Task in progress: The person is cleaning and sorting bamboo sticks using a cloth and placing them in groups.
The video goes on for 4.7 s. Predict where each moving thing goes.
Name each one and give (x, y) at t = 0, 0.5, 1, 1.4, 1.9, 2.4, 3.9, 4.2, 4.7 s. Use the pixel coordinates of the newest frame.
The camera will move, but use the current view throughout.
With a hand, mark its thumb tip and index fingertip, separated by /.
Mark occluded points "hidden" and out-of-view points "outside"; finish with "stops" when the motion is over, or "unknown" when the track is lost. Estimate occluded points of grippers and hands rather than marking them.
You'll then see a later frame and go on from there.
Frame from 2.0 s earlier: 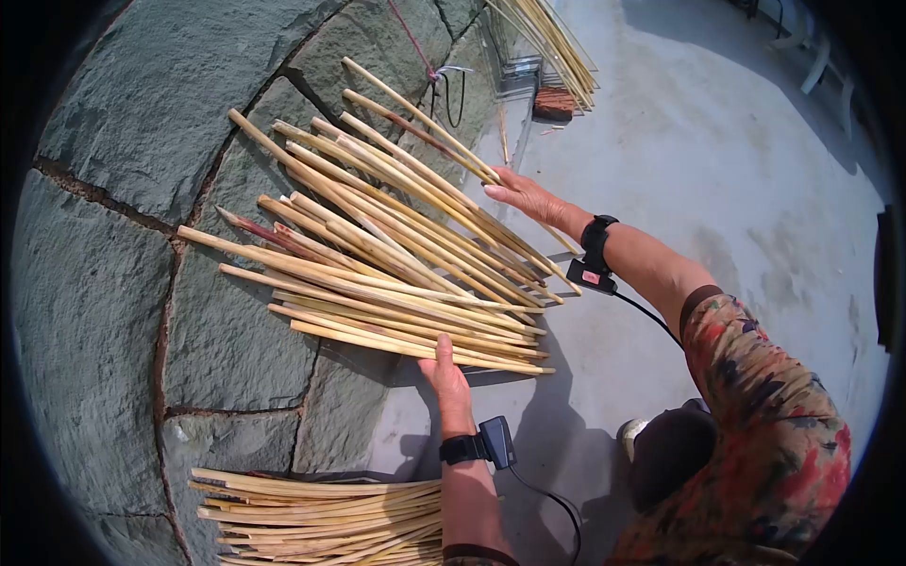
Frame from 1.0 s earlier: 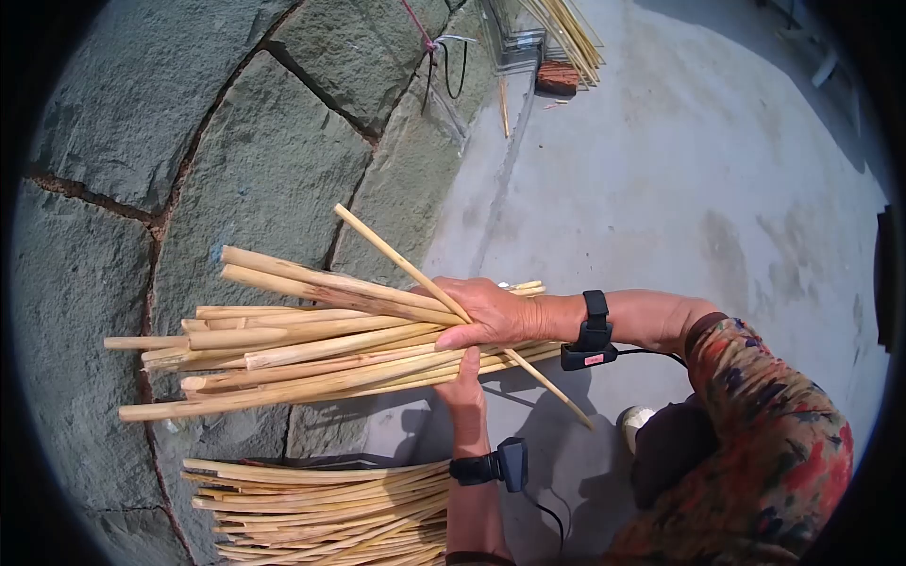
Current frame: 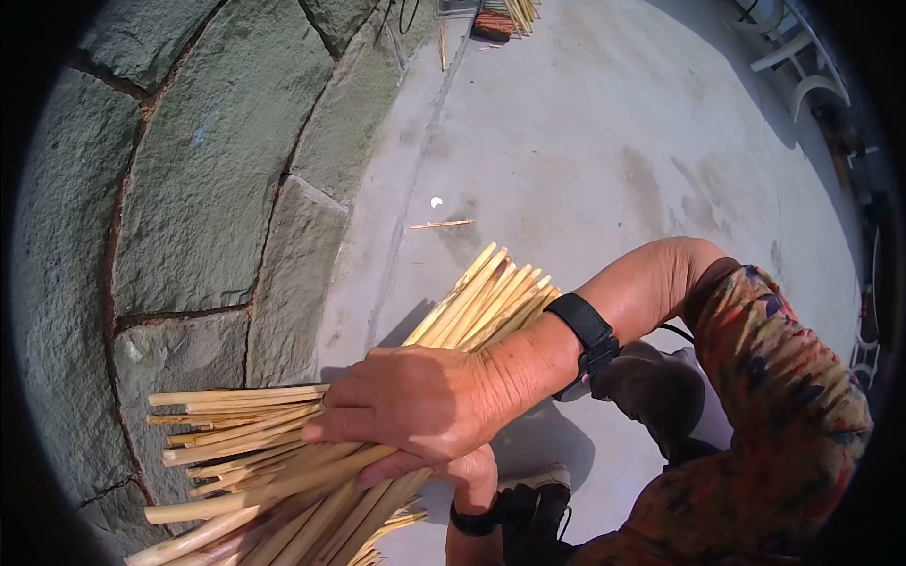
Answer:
left hand: (400, 442)/(376, 392) outside/(670, 490) unknown

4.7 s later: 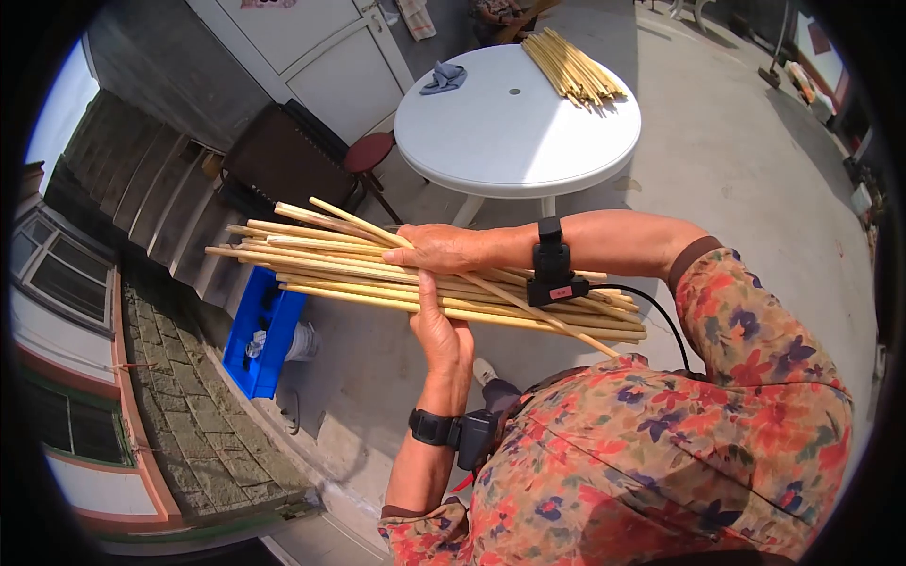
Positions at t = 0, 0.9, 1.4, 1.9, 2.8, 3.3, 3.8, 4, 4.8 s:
bundle of bamboo sticks: (422, 276) (491, 170) (522, 170) (547, 193) (529, 171) (518, 168) (534, 164) (538, 164) (536, 171)
single bamboo stick: (464, 275) (524, 180) (549, 180) (572, 216) (570, 173) (543, 172) (562, 166) (568, 166) (585, 189)
left hand: (418, 274)/(425, 262) (491, 150)/(495, 158) (527, 151)/(530, 163) (549, 185)/(549, 192) (510, 163)/(503, 167) (513, 167)/(509, 169) (532, 172)/(539, 180) (533, 175)/(538, 185) (475, 192)/(481, 202)
right hand: (385, 253)/(402, 254) (480, 131)/(492, 152) (514, 131)/(532, 152) (552, 170)/(563, 176) (553, 150)/(567, 155) (531, 165)/(542, 156) (560, 170)/(558, 166) (567, 169)/(562, 164) (617, 204)/(629, 205)

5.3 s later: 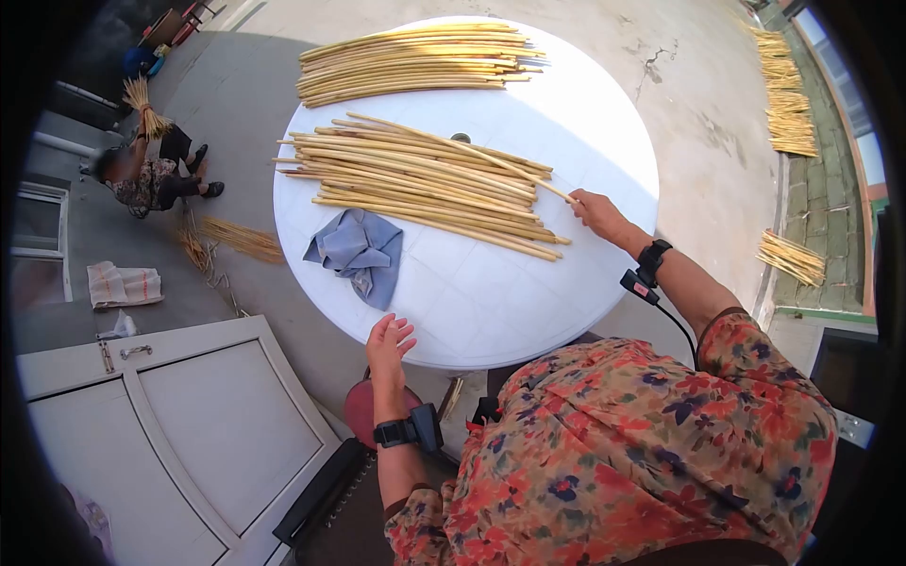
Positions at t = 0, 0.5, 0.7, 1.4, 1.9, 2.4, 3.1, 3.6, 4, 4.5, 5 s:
single bamboo stick: (467, 147) (454, 186) (474, 211) (474, 211) hidden hidden hidden hidden hidden hidden hidden
left hand: (389, 318)/(391, 311) (424, 325)/(422, 319) (436, 331)/(432, 323) (439, 310)/(441, 311) (404, 378)/(404, 383) (423, 390)/(424, 373) (390, 376)/(395, 369) (360, 375)/(357, 372) (379, 373)/(379, 364) (381, 366)/(375, 359) (368, 388)/(374, 383)
right hand: (573, 208)/(570, 196) (561, 214)/(551, 203) (567, 226)/(556, 212) (600, 299)/(594, 291) (551, 416)/(550, 405) (525, 432)/(523, 419) (488, 416)/(488, 407) (468, 401)/(469, 414) (451, 394)/(451, 389) (452, 384)/(452, 380) (446, 399)/(449, 393)

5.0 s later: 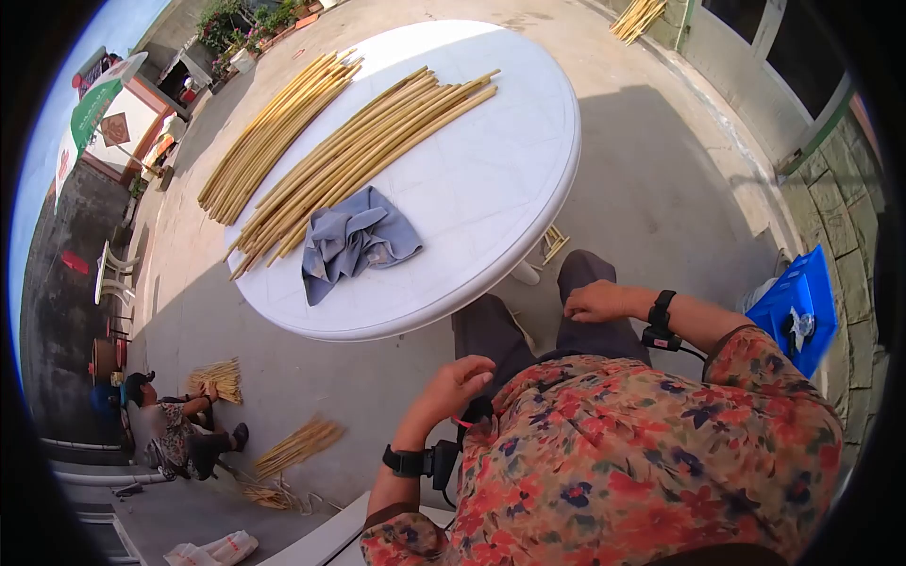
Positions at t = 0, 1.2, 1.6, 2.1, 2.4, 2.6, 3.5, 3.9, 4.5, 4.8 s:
blue cloth: (354, 241) (362, 267) (362, 267) (361, 270) (356, 273) (353, 275) (369, 267) (373, 242) (364, 237) (429, 235)
pair of bamboo sticks: hidden (376, 166) (386, 173) (380, 172) (360, 191) (358, 201) (393, 206) (497, 203) (472, 169) (435, 174)
left hand: (488, 374)/(490, 365) (415, 279)/(410, 265) (415, 277)/(409, 266) (414, 281)/(409, 270) (414, 284)/(407, 272) (412, 283)/(404, 273) (416, 278)/(417, 260) (328, 230)/(336, 216) (302, 234)/(328, 199) (385, 222)/(415, 192)
right hand: (577, 316)/(573, 310) (469, 118)/(460, 119) (471, 121)/(455, 120) (466, 120)/(445, 112) (457, 121)/(450, 121) (456, 125)/(450, 125) (489, 180)/(486, 176) (542, 204)/(523, 188) (557, 213)/(545, 193) (484, 220)/(472, 205)

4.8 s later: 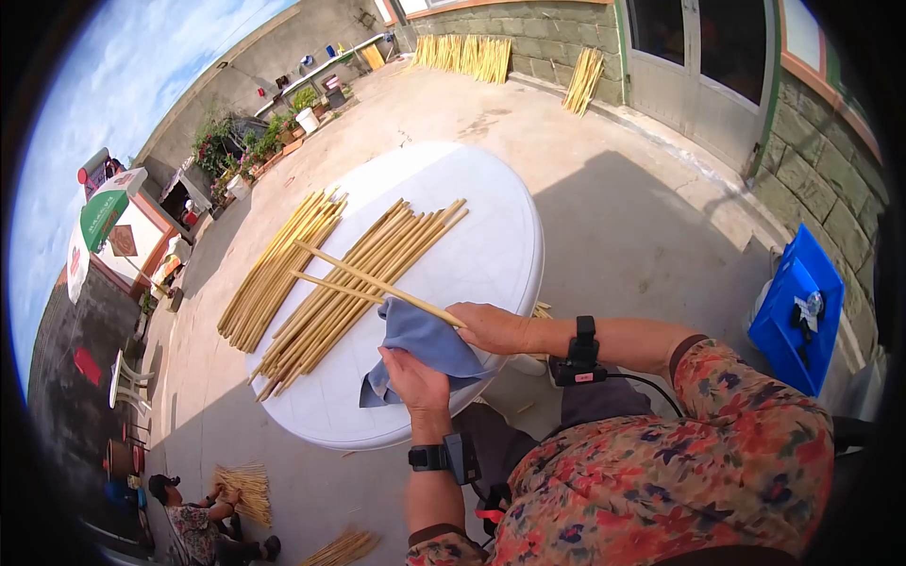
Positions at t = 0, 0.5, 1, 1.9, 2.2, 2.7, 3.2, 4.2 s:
blue cloth: (420, 348) (421, 352) (416, 361) (394, 345) (389, 346) (386, 346) (378, 356) (404, 360)
pair of bamboo sticks: (411, 301) (404, 305) (400, 320) (415, 354) (462, 357) (524, 369) (525, 346) (368, 305)
left hand: (381, 343)/(401, 316) (406, 365)/(411, 337) (429, 325)/(435, 318) (381, 343)/(391, 333) (377, 343)/(387, 334) (372, 339)/(384, 331) (349, 355)/(360, 340) (400, 361)/(410, 347)
right hand: (459, 329)/(448, 319) (443, 324)/(434, 318) (447, 335)/(432, 319) (488, 369)/(477, 355) (560, 380)/(550, 364) (633, 386)/(618, 368) (660, 361)/(650, 349) (448, 340)/(438, 338)

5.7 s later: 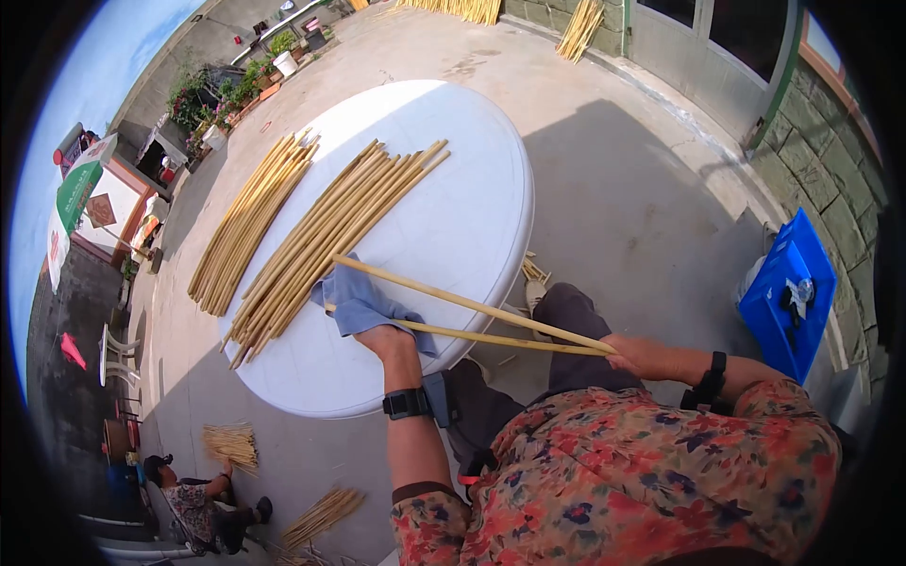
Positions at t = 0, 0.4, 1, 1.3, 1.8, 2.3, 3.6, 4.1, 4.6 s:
blue cloth: (358, 300) (361, 307) (384, 306) (380, 301) (380, 308) (378, 309) (368, 307) (367, 303) (361, 308)
pair of bamboo sticks: (474, 320) (578, 264) (350, 279) (337, 300) (343, 326) (454, 352) (406, 255) (353, 308) (402, 325)
left hand: (345, 290)/(346, 273) (371, 291)/(361, 287) (373, 309)/(385, 293) (373, 300)/(380, 294) (362, 304)/(370, 295) (364, 306)/(372, 289) (350, 310)/(364, 292) (346, 297)/(360, 286) (338, 310)/(351, 295)
right hand: (608, 361)/(599, 348) (683, 342)/(678, 336) (454, 312)/(454, 330) (423, 334)/(422, 356) (456, 349)/(461, 367) (588, 348)/(582, 346) (526, 305)/(525, 296) (441, 326)/(432, 316) (544, 334)/(524, 320)

